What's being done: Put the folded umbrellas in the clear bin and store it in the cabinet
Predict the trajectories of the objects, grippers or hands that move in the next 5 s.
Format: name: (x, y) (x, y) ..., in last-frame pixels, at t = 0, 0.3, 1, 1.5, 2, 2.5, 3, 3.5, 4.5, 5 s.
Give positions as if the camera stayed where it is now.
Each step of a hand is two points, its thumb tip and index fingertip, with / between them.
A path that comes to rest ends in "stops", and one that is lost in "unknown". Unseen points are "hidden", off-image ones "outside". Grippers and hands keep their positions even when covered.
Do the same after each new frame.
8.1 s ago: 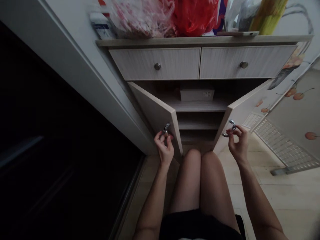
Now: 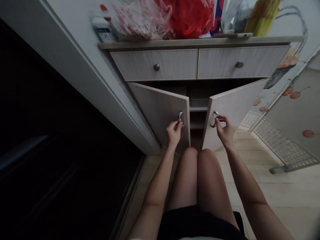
left cabinet door: (164, 118) (167, 116) (165, 112) (165, 112) (166, 113) (165, 113) (165, 113) (165, 114) (138, 132) (121, 135)
right cabinet door: (231, 116) (225, 114) (224, 109) (224, 109) (224, 111) (224, 111) (224, 111) (225, 112) (247, 128) (262, 129)
left hand: (180, 122)/(181, 122) (190, 111)/(189, 113) (192, 104)/(191, 105) (192, 103)/(191, 104) (190, 104)/(190, 107) (177, 103)/(182, 118) (188, 101)/(188, 108) (188, 105)/(190, 109) (105, 154)/(127, 148) (71, 169)/(99, 145)
right hand: (217, 118)/(217, 118) (205, 107)/(205, 108) (201, 100)/(201, 101) (200, 98)/(201, 100) (200, 98)/(203, 100) (212, 101)/(211, 116) (202, 102)/(203, 103) (203, 104)/(200, 107) (273, 138)/(256, 146) unknown

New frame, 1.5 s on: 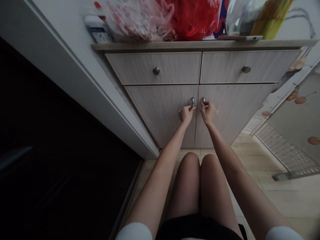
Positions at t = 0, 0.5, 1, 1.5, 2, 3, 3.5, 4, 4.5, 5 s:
left cabinet door: (166, 117) (167, 118) (166, 119) (166, 119) (166, 120) (137, 140) (117, 144) (106, 141) stops
right cabinet door: (229, 115) (228, 117) (230, 118) (230, 118) (230, 119) (255, 136) (270, 137) (284, 138) stops
left hand: (195, 108)/(193, 109) (192, 110)/(193, 112) (179, 109)/(184, 125) (191, 106)/(190, 113) (191, 111)/(193, 115) (97, 171)/(123, 160) (54, 194)/(91, 159) (132, 152)/(111, 148) (198, 107)/(198, 107) (195, 104)/(195, 106)
right hand: (203, 103)/(204, 104) (203, 103)/(206, 105) (217, 109)/(216, 123) (206, 108)/(206, 108) (207, 110)/(203, 112) (288, 154)/(266, 159) unknown

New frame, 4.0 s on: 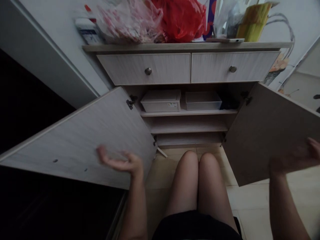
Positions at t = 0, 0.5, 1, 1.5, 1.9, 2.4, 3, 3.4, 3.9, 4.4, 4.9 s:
clear plastic bin: (203, 101) (203, 101) (203, 101) (205, 119) (200, 147) stops
navy blue folded umbrella: hidden hidden hidden hidden hidden hidden (219, 99) (217, 100) (205, 127) (196, 138) (195, 138)
left hand: (125, 149)/(103, 146) (191, 106)/(192, 107) (188, 104)/(188, 106) (184, 127)/(186, 127) (177, 158)/(180, 158) (176, 152)/(175, 146) (174, 151)/(177, 147) stops

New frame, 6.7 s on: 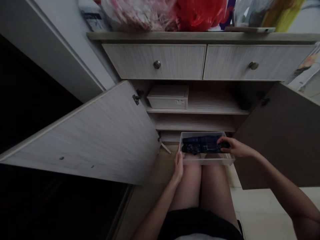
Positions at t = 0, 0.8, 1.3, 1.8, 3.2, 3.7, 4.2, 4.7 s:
white plastic box housing: (169, 97) (169, 97) (169, 97) (169, 97) (169, 97) (169, 97) (172, 99) (175, 101)
dark patterned folded umbrella: (242, 99) (242, 99) hidden hidden (209, 155) stops
left hand: (180, 151)/(181, 147) (180, 150)/(182, 148) (180, 151)/(182, 148) (180, 150)/(181, 147) (181, 151)/(183, 146) (157, 97)/(150, 99) unknown
right hand: (222, 149)/(218, 144) (239, 108)/(243, 103) unknown

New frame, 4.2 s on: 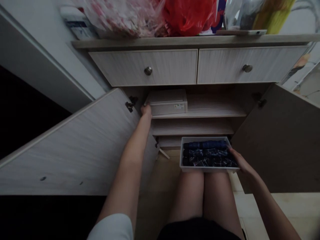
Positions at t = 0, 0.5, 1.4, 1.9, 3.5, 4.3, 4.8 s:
clear plastic bin: (208, 155) (208, 155) (230, 134) (224, 130) hidden hidden hidden
white plastic box housing: (167, 105) (171, 106) (166, 121) (173, 125) (198, 108) (196, 105) (195, 100)
right hand: (229, 148)/(221, 148) (229, 148)/(222, 148) (257, 132)/(252, 131) (244, 124)/(241, 125) (219, 93)/(212, 97) (205, 120)/(206, 110) (202, 112)/(204, 102)

